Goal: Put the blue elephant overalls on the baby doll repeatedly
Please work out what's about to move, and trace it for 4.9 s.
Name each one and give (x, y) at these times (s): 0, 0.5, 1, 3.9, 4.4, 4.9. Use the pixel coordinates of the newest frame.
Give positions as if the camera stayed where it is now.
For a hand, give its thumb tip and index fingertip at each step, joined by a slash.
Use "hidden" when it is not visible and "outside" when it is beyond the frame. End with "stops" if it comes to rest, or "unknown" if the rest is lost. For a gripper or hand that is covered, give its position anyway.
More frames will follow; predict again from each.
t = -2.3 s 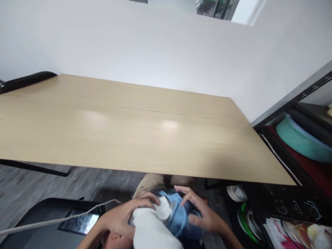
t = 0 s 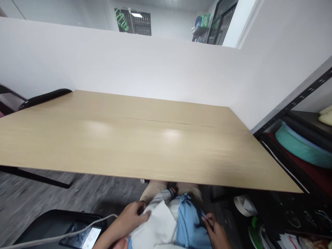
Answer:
baby doll in white outfit: (158, 230) (160, 234) (161, 237) hidden (172, 144) (172, 136)
blue elephant overalls: (192, 224) (237, 238) (268, 223) (200, 209) stops
left hand: (151, 211)/(144, 216) (152, 210)/(143, 215) (151, 198)/(148, 210) unknown
right hand: (201, 217)/(204, 222) (261, 230)/(270, 240) (243, 209)/(248, 218) unknown

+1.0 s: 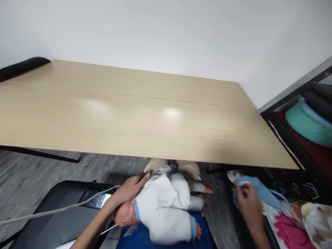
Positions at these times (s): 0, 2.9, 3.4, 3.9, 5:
baby doll in white outfit: (162, 203) hidden (172, 126) (173, 119) (171, 110)
blue elephant overalls: (257, 192) (197, 181) stops

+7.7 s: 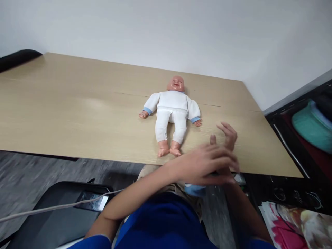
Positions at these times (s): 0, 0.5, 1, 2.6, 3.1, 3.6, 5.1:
blue elephant overalls: (195, 189) (191, 179) (190, 185) (178, 109) (178, 112) (177, 112) (179, 114)
left hand: (237, 185)/(238, 176) (185, 174)/(182, 163) (173, 194)/(172, 184) (184, 84)/(178, 88) (181, 101)/(183, 92) (182, 103)/(182, 97) (163, 110)/(165, 100)

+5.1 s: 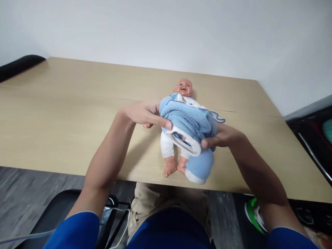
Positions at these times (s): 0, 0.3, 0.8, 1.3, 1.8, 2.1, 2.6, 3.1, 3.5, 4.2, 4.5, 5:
blue elephant overalls: (190, 133) (197, 145) (184, 163) (181, 151) (180, 143) (175, 153) (173, 155) (174, 152) (178, 139) (185, 143) (184, 145) (188, 146)
left hand: (171, 131)/(173, 113) (191, 139)/(189, 134) (175, 165)/(173, 159) (172, 146)/(173, 141) (175, 143)/(174, 137) (166, 150)/(164, 146) (163, 157)/(160, 152) (164, 149)/(162, 140) (167, 135)/(165, 135) (183, 126)/(176, 115) (192, 134)/(186, 129) (198, 132)/(199, 125)
right hand: (195, 150)/(182, 139) (204, 151)/(184, 131) (185, 162)/(187, 166) (182, 149)/(180, 143) (177, 139)/(177, 135) (174, 153)/(176, 153) (174, 154)/(172, 146) (173, 154)/(173, 144) (178, 140)/(179, 138) (194, 139)/(189, 127) (193, 141)/(189, 136) (194, 150)/(191, 147)

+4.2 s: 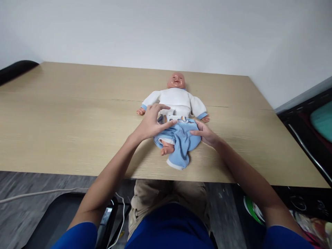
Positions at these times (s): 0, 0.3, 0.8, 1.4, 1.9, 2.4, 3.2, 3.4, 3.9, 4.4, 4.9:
blue elephant overalls: (179, 138) (179, 140) (182, 140) (183, 136) (184, 136) (183, 132) (179, 144) (180, 147) (181, 145) (181, 137) (176, 137)
left hand: (176, 122)/(170, 112) (185, 129)/(180, 125) (191, 126)/(192, 120) (183, 139)/(181, 139) (182, 136)/(183, 136) (180, 141)/(184, 135) (184, 144)/(187, 136) (179, 145)/(179, 135) (181, 144)/(187, 131) (181, 140)/(178, 134) (168, 137)/(167, 129)
right hand: (188, 133)/(184, 123) (187, 136)/(184, 132) (188, 145)/(186, 142) (194, 139)/(194, 141) unknown

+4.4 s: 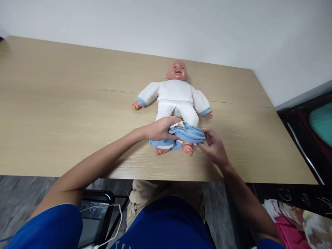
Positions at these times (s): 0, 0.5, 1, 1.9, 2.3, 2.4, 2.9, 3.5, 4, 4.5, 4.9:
blue elephant overalls: (182, 136) (177, 136) (176, 134) (174, 129) (175, 124) (175, 123) (175, 123) (176, 126) (176, 123) (177, 121) (175, 125)
left hand: (182, 139)/(179, 132) (168, 136)/(167, 127) (158, 136)/(159, 125) (161, 112)/(159, 112) (165, 100)/(162, 106) (164, 101)/(160, 107) (158, 108)/(156, 109) (157, 123)/(160, 114) (157, 110)/(156, 112) (156, 106)/(152, 111) (157, 103)/(156, 107)
right hand: (194, 141)/(197, 133) (193, 140)/(198, 136) (193, 114)/(192, 118) (192, 116)/(196, 120) (190, 103)/(192, 111) (191, 104)/(192, 112) (196, 111)/(191, 114) (193, 128)/(192, 116) (201, 112)/(196, 117) (199, 110)/(195, 115) (198, 110)/(195, 112)

